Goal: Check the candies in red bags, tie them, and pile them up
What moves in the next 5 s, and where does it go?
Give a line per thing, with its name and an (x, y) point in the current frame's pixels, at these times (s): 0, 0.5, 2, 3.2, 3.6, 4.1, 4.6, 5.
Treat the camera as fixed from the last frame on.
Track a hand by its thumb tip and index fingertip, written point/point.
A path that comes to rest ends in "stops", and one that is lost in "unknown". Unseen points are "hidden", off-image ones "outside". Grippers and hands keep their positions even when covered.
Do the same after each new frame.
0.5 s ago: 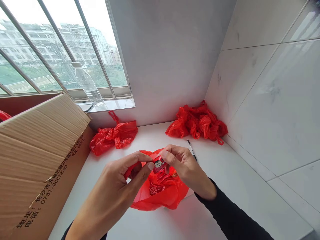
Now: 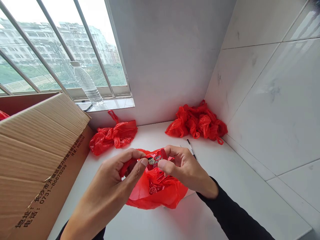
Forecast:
red plastic bag of candies: (158, 189) (157, 190) (155, 193) (151, 190) (151, 191) (153, 190) (160, 191) (162, 189)
red wrapped candy: (156, 159) (156, 161) (160, 169) hidden hidden hidden hidden hidden
red wrapped candy: hidden hidden hidden hidden (154, 169) (157, 172) (162, 167) (162, 165)
left hand: (150, 163)/(147, 165) (152, 163)/(149, 169) (155, 169)/(153, 160) (140, 163)/(148, 159) (139, 163)/(148, 159) (132, 163)/(151, 161) (157, 168)/(154, 170) (155, 162)/(151, 179)
right hand: (157, 162)/(160, 167) (158, 162)/(159, 167) (160, 176)/(156, 170) (152, 174)/(153, 176) (156, 172)/(154, 174) (163, 173)/(156, 171) (168, 169)/(162, 165) (170, 163)/(163, 159)

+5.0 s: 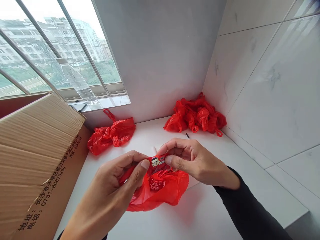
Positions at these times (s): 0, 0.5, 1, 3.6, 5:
red plastic bag of candies: (158, 187) (158, 188) (158, 188) (162, 178) (162, 194)
left hand: (150, 160)/(147, 177) (148, 162)/(146, 180) (147, 162)/(145, 179) (148, 176)/(155, 156) (155, 153)/(155, 167)

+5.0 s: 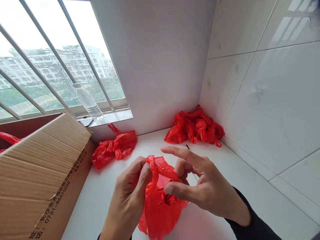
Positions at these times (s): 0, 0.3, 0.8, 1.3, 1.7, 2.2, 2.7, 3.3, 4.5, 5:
red plastic bag of candies: (161, 203) (171, 200) (176, 202) (167, 203) (166, 202) (161, 199) (167, 200) (161, 166) (150, 166) (139, 141)
left hand: (156, 166)/(156, 179) (163, 174)/(165, 188) (185, 189)/(179, 192) (158, 172)/(163, 186) (159, 165)/(163, 182) (155, 178)/(160, 178) (151, 170)/(150, 175) (105, 170)/(104, 172) unknown
right hand: (165, 186)/(160, 160) (172, 171)/(171, 168) (168, 185)/(160, 173) (164, 174)/(169, 171) (167, 172)/(172, 172) (163, 163)/(155, 160) (159, 169)/(163, 169) (182, 142)/(185, 145) (140, 156)/(137, 151) (171, 130)/(177, 124)

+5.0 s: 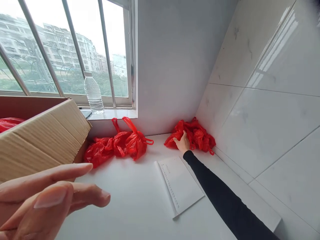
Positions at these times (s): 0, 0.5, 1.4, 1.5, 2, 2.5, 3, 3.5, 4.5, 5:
red plastic bag with pink candies: (175, 139) (177, 150) (200, 224) (199, 225) (208, 236) (203, 239) outside outside outside outside
right hand: (176, 134)/(180, 130) (186, 141)/(179, 139) (220, 200)/(217, 205) (225, 193)/(223, 199) outside outside/(210, 231) outside outside (210, 235)/outside outside

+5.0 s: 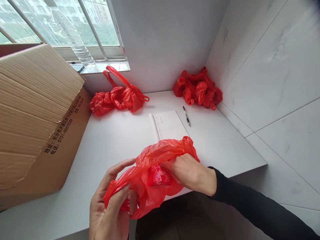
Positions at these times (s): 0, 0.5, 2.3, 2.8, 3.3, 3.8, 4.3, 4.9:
red plastic bag with pink candies: (153, 175) (153, 178) (189, 202) (180, 188) (168, 184) (173, 179) (165, 170) (169, 169)
left hand: (131, 179)/(132, 164) (129, 181)/(121, 156) (192, 181)/(168, 207) (174, 158)/(160, 192) (165, 165)/(158, 164) (154, 165)/(171, 163) (129, 184)/(134, 163) (147, 175)/(156, 170)
right hand: (174, 170)/(170, 174) (181, 151)/(177, 135) (175, 190)/(162, 151) (179, 158)/(177, 159) (173, 169)/(163, 147) (166, 157)/(158, 160) (181, 143)/(181, 146) (189, 137)/(185, 140)

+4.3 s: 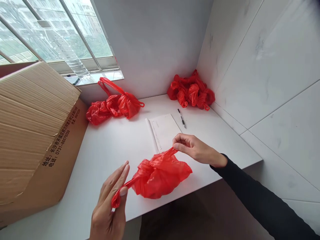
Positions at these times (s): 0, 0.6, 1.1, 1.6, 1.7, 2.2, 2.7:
red plastic bag with pink candies: (159, 175) (165, 173) (84, 124) stops
small red plastic bag of candies: (194, 94) (194, 94) (194, 94) (194, 94) (182, 95) (158, 124) (154, 166)
left hand: (125, 192)/(128, 171) (144, 181)/(152, 175) (107, 138)/(84, 131) (134, 157)/(131, 149) (142, 159)/(144, 149) (146, 149)/(146, 141) (146, 170)/(141, 157)
right hand: (173, 147)/(175, 150) (182, 140)/(180, 143) (187, 118)/(184, 120) (175, 97)/(176, 95) (178, 92)/(178, 88) (165, 118)/(154, 105) (154, 163)/(149, 156)

